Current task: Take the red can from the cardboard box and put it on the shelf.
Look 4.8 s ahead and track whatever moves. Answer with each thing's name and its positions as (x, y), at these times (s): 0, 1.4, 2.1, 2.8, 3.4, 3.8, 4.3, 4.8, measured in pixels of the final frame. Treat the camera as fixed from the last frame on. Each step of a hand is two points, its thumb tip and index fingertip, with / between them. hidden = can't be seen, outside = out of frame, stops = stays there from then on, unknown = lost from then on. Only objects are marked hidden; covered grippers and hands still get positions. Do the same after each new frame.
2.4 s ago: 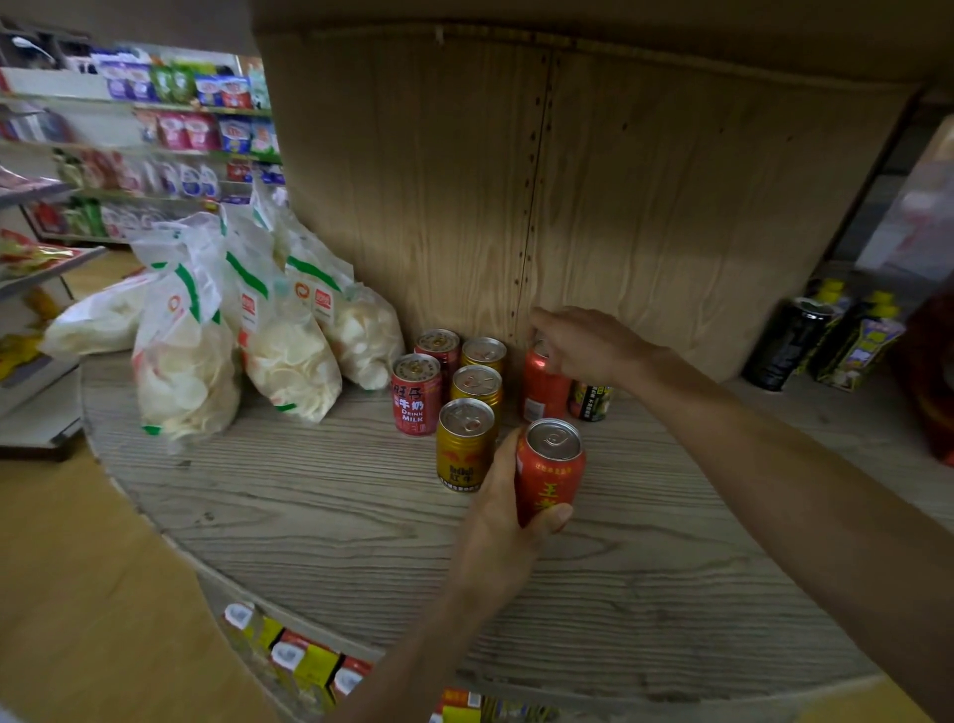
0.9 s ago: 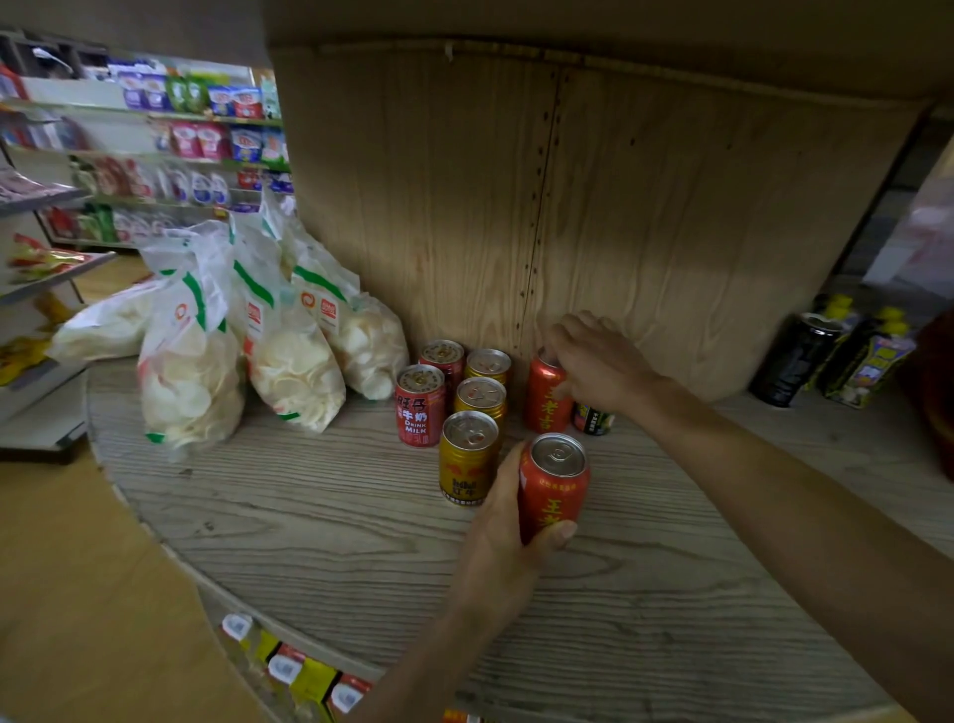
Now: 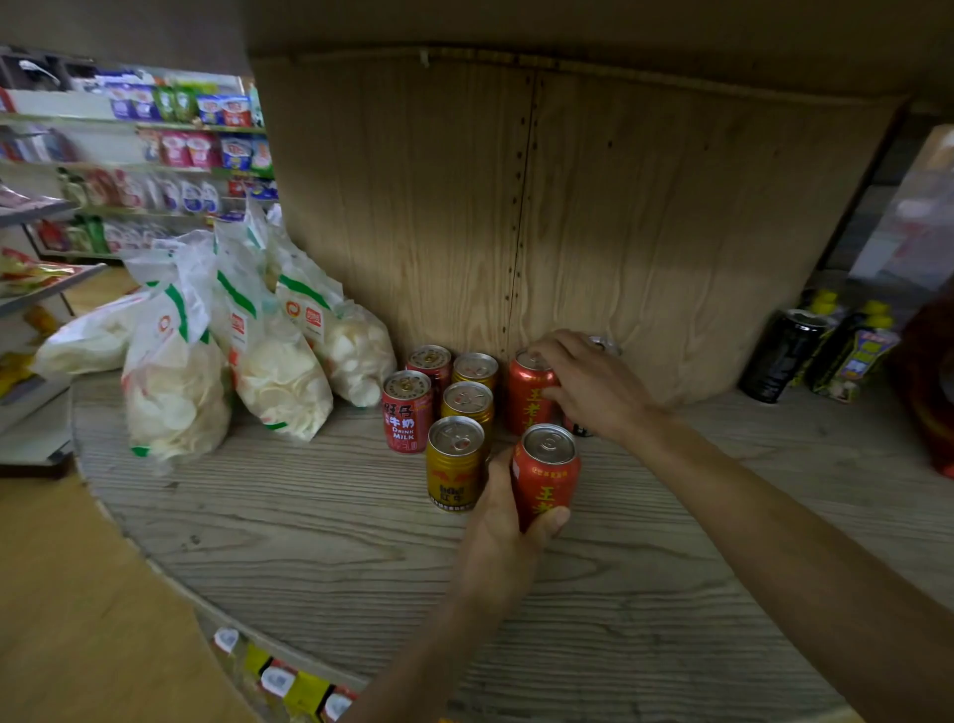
red can with yellow characters: (546, 474) (540, 417) (539, 422) (545, 440) hidden hidden hidden hidden
red can with yellow characters: (531, 392) (533, 370) (533, 370) (533, 370) hidden hidden hidden hidden
left hand: (567, 509)/(526, 440) (563, 452)/(511, 401) (555, 465)/(499, 421) (734, 680)/(714, 603) outside outside outside outside
right hand: (546, 393)/(535, 350) (537, 472)/(538, 411) (525, 463)/(546, 416) outside/(727, 647) outside outside outside outside

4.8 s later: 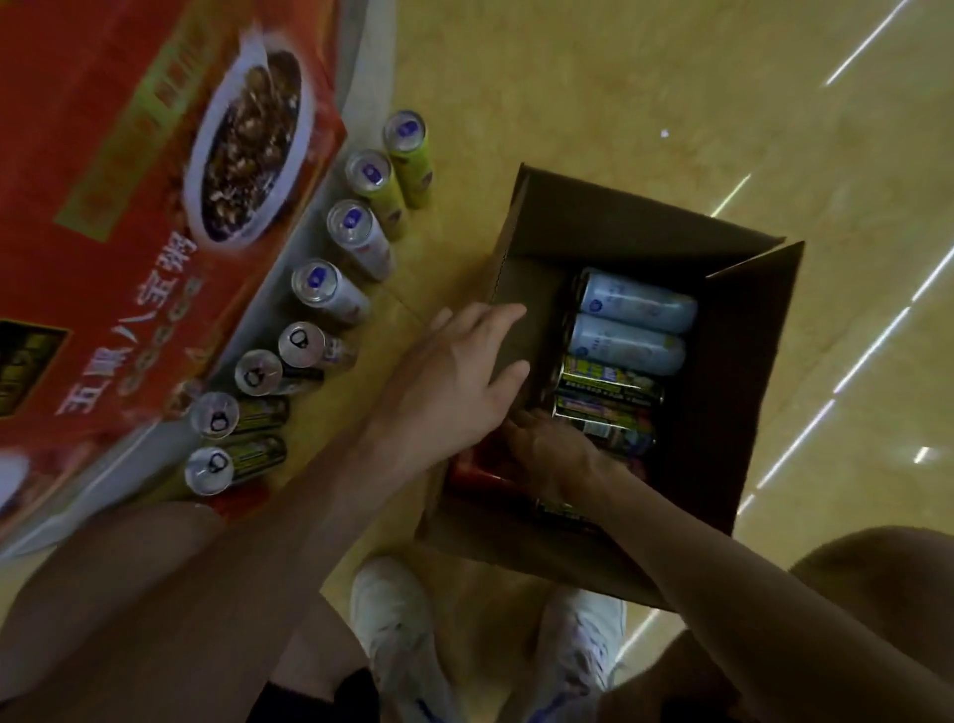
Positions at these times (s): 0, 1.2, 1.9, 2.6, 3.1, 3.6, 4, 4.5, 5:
red can with yellow characters: (484, 471) (559, 415) (547, 335) (559, 295) (573, 391) hidden hidden hidden hidden
left hand: (524, 357)/(520, 296) (560, 332)/(561, 291) (578, 326)/(537, 205) (575, 312)/(555, 262) (609, 425)/(573, 361) unknown
right hand: (498, 467)/(494, 422) (553, 426)/(552, 362) (525, 376)/(543, 300) (545, 348)/(554, 291) (554, 469)/(572, 377) unknown

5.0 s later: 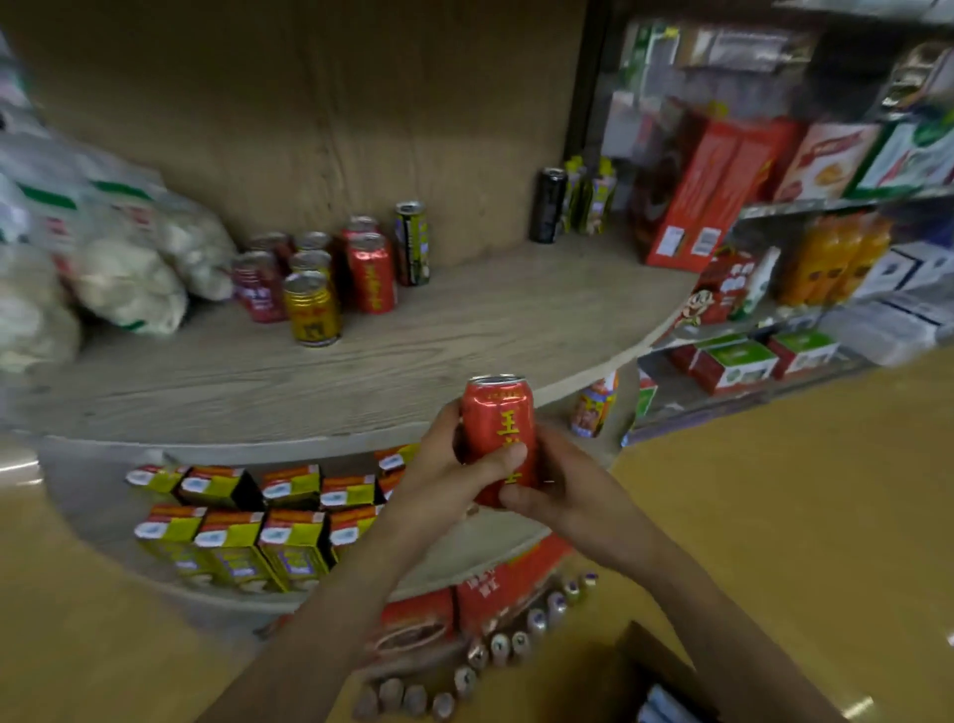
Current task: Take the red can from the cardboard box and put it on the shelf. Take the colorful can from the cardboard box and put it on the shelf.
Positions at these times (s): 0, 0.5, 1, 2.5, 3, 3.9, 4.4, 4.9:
red can with yellow characters: (499, 438) (409, 356) (400, 324) (381, 294) (382, 295) (382, 295) hidden hidden
left hand: (523, 451)/(500, 406) (435, 361)/(403, 330) (419, 343)/(388, 299) (403, 316)/(354, 283) (412, 329)/(373, 292) (590, 462)/(564, 420) (767, 616)/(736, 568) (776, 697)/(743, 651)
right hand: (498, 485)/(505, 428) (413, 406)/(417, 357) (400, 373)/(408, 323) (383, 331)/(385, 299) (416, 346)/(406, 302) (588, 499)/(600, 461) (760, 670)/(768, 618) outside

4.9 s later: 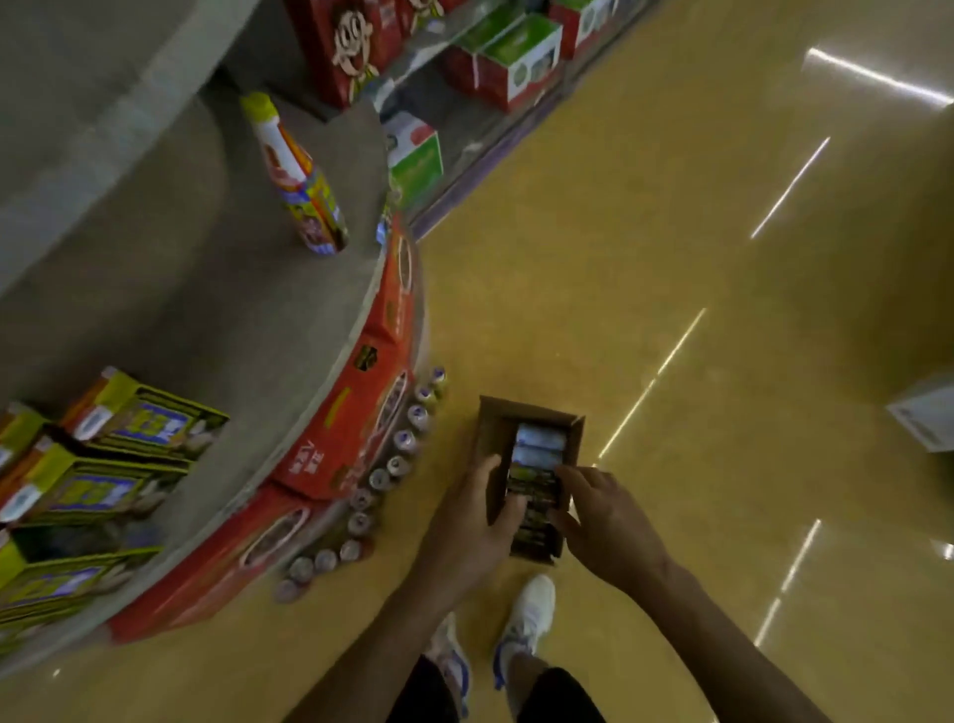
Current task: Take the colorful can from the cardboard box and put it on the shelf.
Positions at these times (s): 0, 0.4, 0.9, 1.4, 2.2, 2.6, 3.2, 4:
slim colorful black can: hidden hidden (517, 511) (517, 511) (518, 513) (518, 513) (510, 510) (498, 475)
left hand: (521, 487)/(496, 446) (513, 497)/(501, 468) (506, 510)/(495, 487) (504, 530)/(495, 525) (500, 534)/(505, 527) (506, 535)/(503, 519) (502, 485)/(502, 484) (508, 459)/(498, 458)
right hand: (556, 520)/(555, 480) (527, 508)/(530, 478) (515, 519)/(511, 496) (525, 527)/(515, 504) (524, 529)/(517, 517) (524, 533)/(517, 521) (503, 509)/(507, 494) (492, 494)/(505, 477)

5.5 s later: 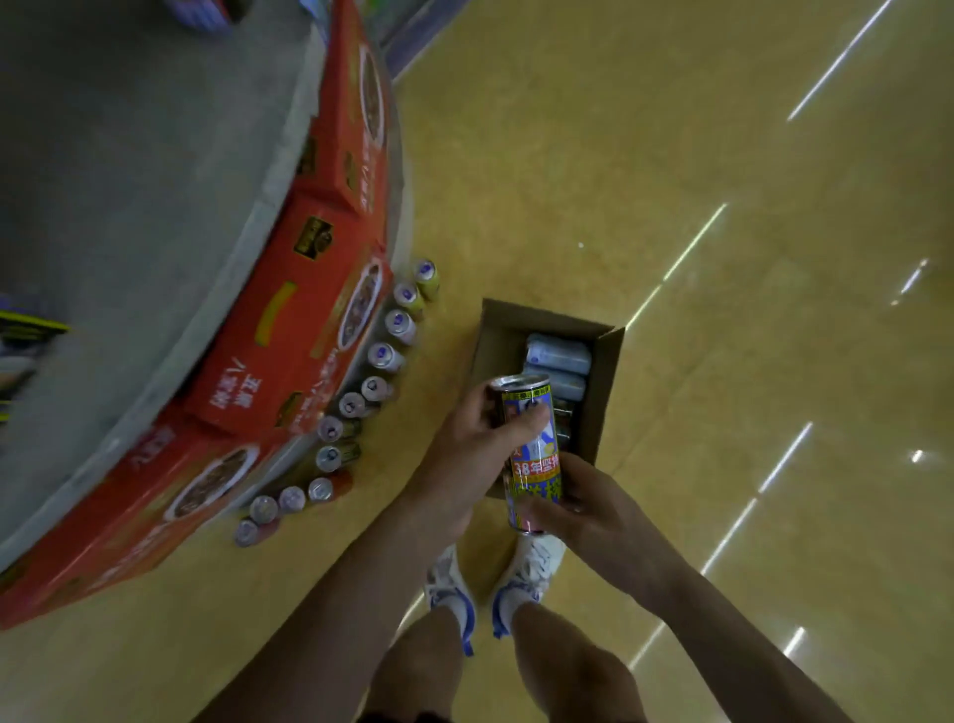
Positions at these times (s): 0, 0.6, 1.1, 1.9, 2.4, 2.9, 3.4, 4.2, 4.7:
slim colorful black can: (531, 453) (24, 551) hidden hidden hidden hidden hidden hidden hidden
right hand: (521, 499)/(519, 470) outside/(179, 567) unknown

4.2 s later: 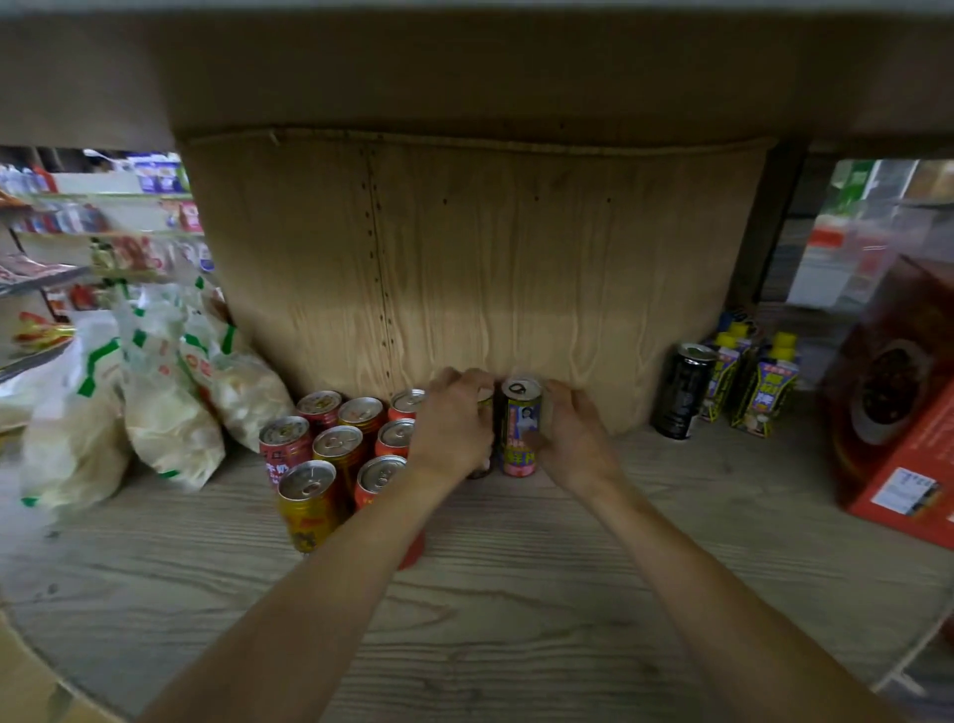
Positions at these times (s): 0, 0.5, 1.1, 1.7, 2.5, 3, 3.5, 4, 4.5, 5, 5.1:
left hand: (482, 407)/(493, 384) (463, 405)/(468, 394) (478, 406)/(478, 393) (467, 413)/(469, 395) (469, 415)/(473, 388) (469, 431)/(472, 385) (474, 435)/(474, 387) (477, 437)/(476, 382) (528, 615)/(531, 535) outside outside
right hand: (527, 436)/(539, 386) (526, 417)/(523, 389) (528, 419)/(524, 390) (525, 430)/(523, 392) (532, 435)/(522, 393) (519, 446)/(533, 381) (521, 438)/(511, 382) (522, 450)/(530, 375) (557, 606)/(570, 546) outside outside

